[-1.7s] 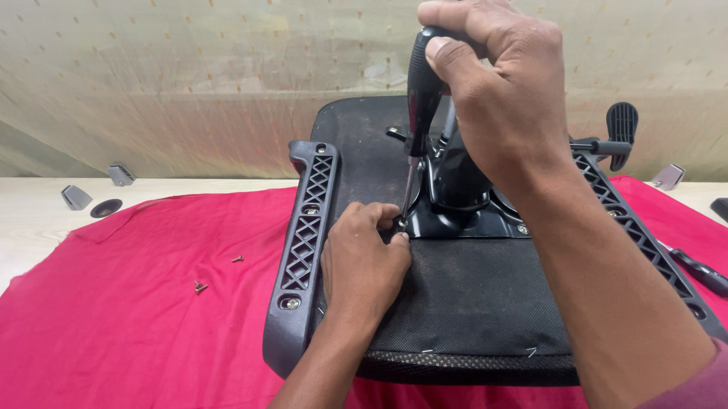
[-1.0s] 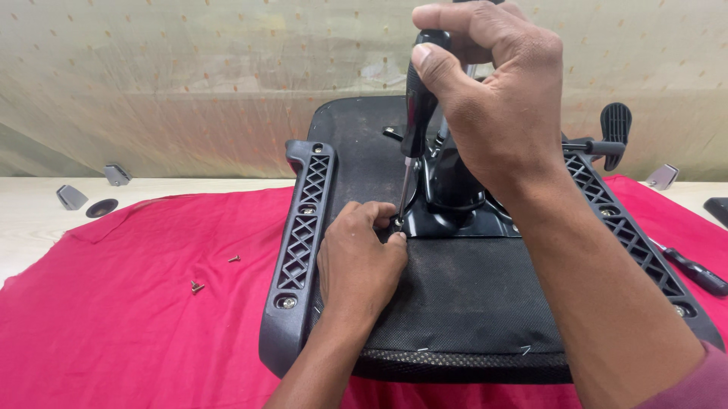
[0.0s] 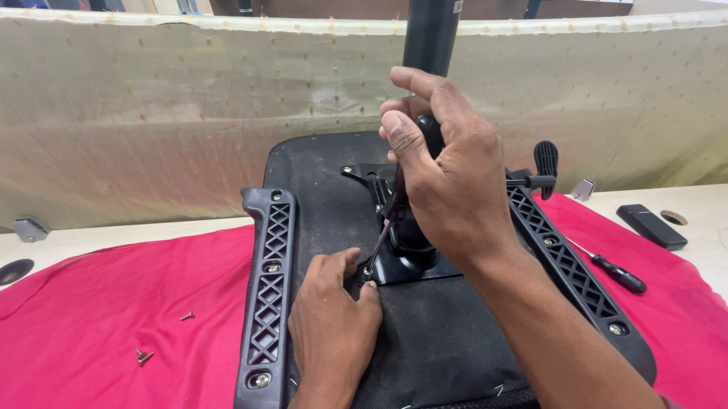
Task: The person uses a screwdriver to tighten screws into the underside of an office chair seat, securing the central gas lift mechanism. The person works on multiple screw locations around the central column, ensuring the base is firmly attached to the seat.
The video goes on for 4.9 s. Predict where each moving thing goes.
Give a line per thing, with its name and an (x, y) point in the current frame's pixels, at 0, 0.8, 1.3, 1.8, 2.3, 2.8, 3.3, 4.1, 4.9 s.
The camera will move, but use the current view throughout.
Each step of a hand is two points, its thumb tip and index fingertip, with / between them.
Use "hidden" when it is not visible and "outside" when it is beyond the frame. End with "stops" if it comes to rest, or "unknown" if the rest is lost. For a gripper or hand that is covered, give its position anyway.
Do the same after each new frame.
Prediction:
large black-handled screwdriver: (402, 193) (385, 188) (386, 185) (392, 189) (386, 189) (384, 183) (379, 182) (387, 187) (390, 184)
long silver screw: (367, 272) (366, 272) (372, 272) (377, 275) (376, 274) (374, 283) (373, 287) (372, 281) (375, 281)
left hand: (367, 286)/(351, 248) (374, 281)/(362, 257) (380, 274)/(367, 261) (387, 275)/(369, 266) (387, 279)/(369, 269) (383, 288)/(369, 271) (383, 287)/(370, 273) (381, 289)/(368, 282) (385, 285)/(369, 275)
right hand: (386, 117)/(395, 75) (356, 125)/(395, 77) (368, 118)/(379, 97) (384, 138)/(384, 103) (380, 135)/(380, 105) (383, 125)/(369, 99) (364, 135)/(358, 107) (399, 135)/(386, 102) (396, 131)/(381, 101)

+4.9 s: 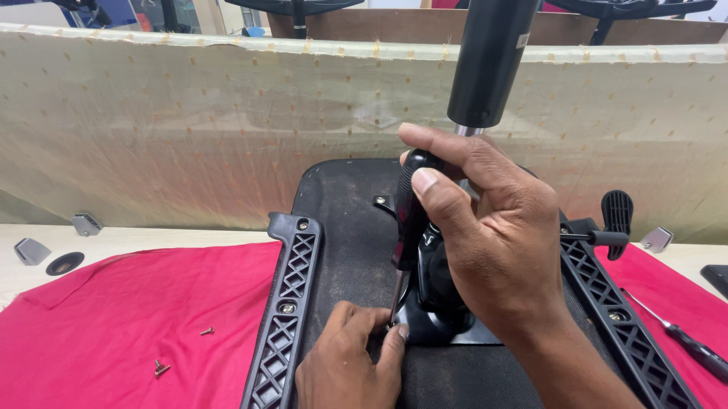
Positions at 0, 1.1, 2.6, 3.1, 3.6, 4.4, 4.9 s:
large black-handled screwdriver: (407, 236) (408, 242) (416, 242) (426, 246) (432, 249) (408, 247) (434, 259)
right hand: (419, 177)/(406, 140) (398, 200)/(400, 150) (418, 196)/(421, 132) (443, 186)/(429, 141) (423, 199)/(426, 146) (405, 186)/(404, 131) (423, 204)/(430, 150)

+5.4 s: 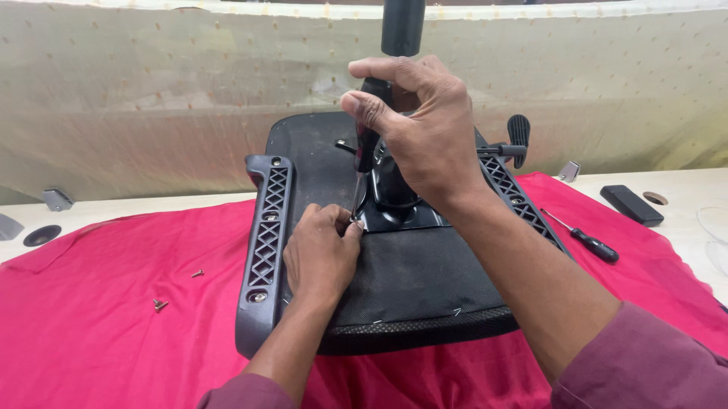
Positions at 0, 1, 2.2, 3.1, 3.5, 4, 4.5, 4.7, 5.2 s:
right hand: (346, 104)/(350, 75) (369, 86)/(368, 40) (364, 104)/(370, 65) (368, 102)/(365, 65) (373, 93)/(365, 61) (372, 90)/(366, 54) (362, 95)/(371, 56) (348, 104)/(359, 65) (352, 109)/(363, 67)

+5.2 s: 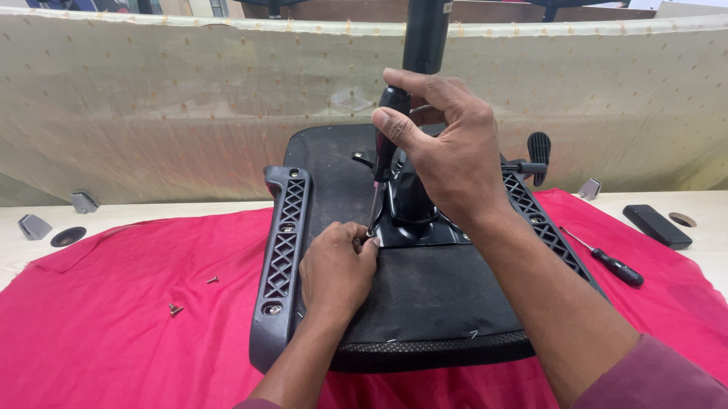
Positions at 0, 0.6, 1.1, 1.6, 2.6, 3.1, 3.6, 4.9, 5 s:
large black-handled screwdriver: (383, 159) (384, 161) (380, 162) (383, 163) (376, 166) (378, 163) (379, 162) (408, 167) (431, 150)
right hand: (377, 123)/(388, 82) (386, 116)/(384, 80) (371, 114)/(378, 87) (387, 114)/(383, 83) (366, 126)/(366, 92) (370, 119)/(376, 82) (368, 115)/(376, 83) (393, 157)/(418, 151) (406, 146)/(440, 135)

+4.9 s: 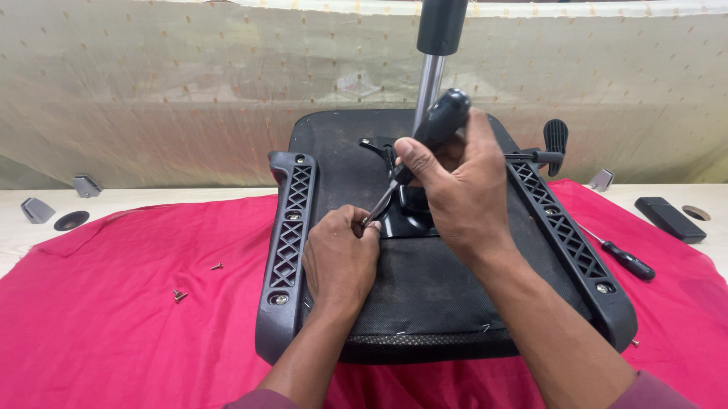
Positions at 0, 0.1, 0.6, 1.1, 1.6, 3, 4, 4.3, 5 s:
large black-handled screwdriver: (416, 156) (442, 137) (415, 224) (404, 240) (409, 238) (482, 232) (546, 180) (542, 176) (532, 167)
left hand: (373, 224)/(365, 221) (371, 222)/(366, 223) (374, 223)/(366, 216) (372, 226)/(363, 221) (368, 219)/(351, 225) (438, 262)/(428, 252) (481, 238)/(477, 211) (482, 238)/(480, 214) (491, 230)/(484, 222)
right hand: (401, 144)/(428, 138) (415, 133)/(451, 121) (386, 220)/(394, 207) (378, 235)/(380, 221) (380, 235)/(382, 222) (447, 229)/(458, 216) (515, 182)/(529, 182) (512, 181)/(524, 177) (526, 123)/(550, 104)

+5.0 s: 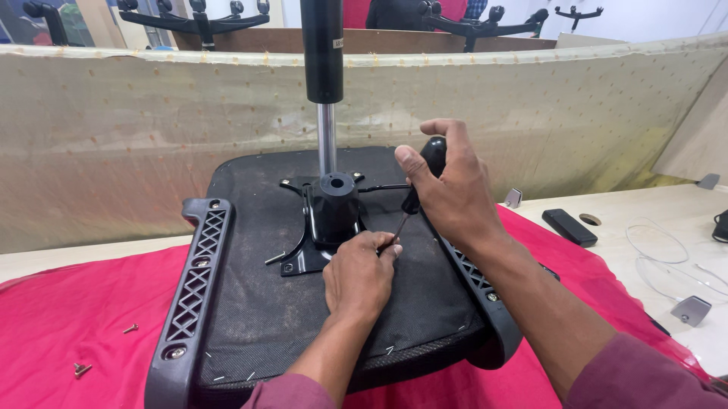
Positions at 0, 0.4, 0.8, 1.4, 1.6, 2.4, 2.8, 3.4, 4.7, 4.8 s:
large black-handled screwdriver: (417, 190) (422, 188) (404, 184) (398, 177) (390, 176) (394, 176) (395, 179) (402, 177) stops
left hand: (396, 248)/(392, 242) (399, 243)/(395, 234) (392, 242)/(387, 236) (386, 244)/(378, 244) (388, 244)/(378, 244) (394, 245)/(376, 245) (394, 246)/(375, 245) (394, 245)/(375, 244) (392, 249)/(386, 243) (391, 248)/(387, 244)
right hand: (403, 152)/(427, 135) (416, 137)/(438, 157) (406, 143)/(409, 140) (393, 144)/(411, 127) (371, 140)/(395, 118) (401, 132)/(402, 109) (396, 139)/(400, 112) (417, 134)/(415, 113) (424, 139)/(424, 113) (421, 136)/(421, 117)

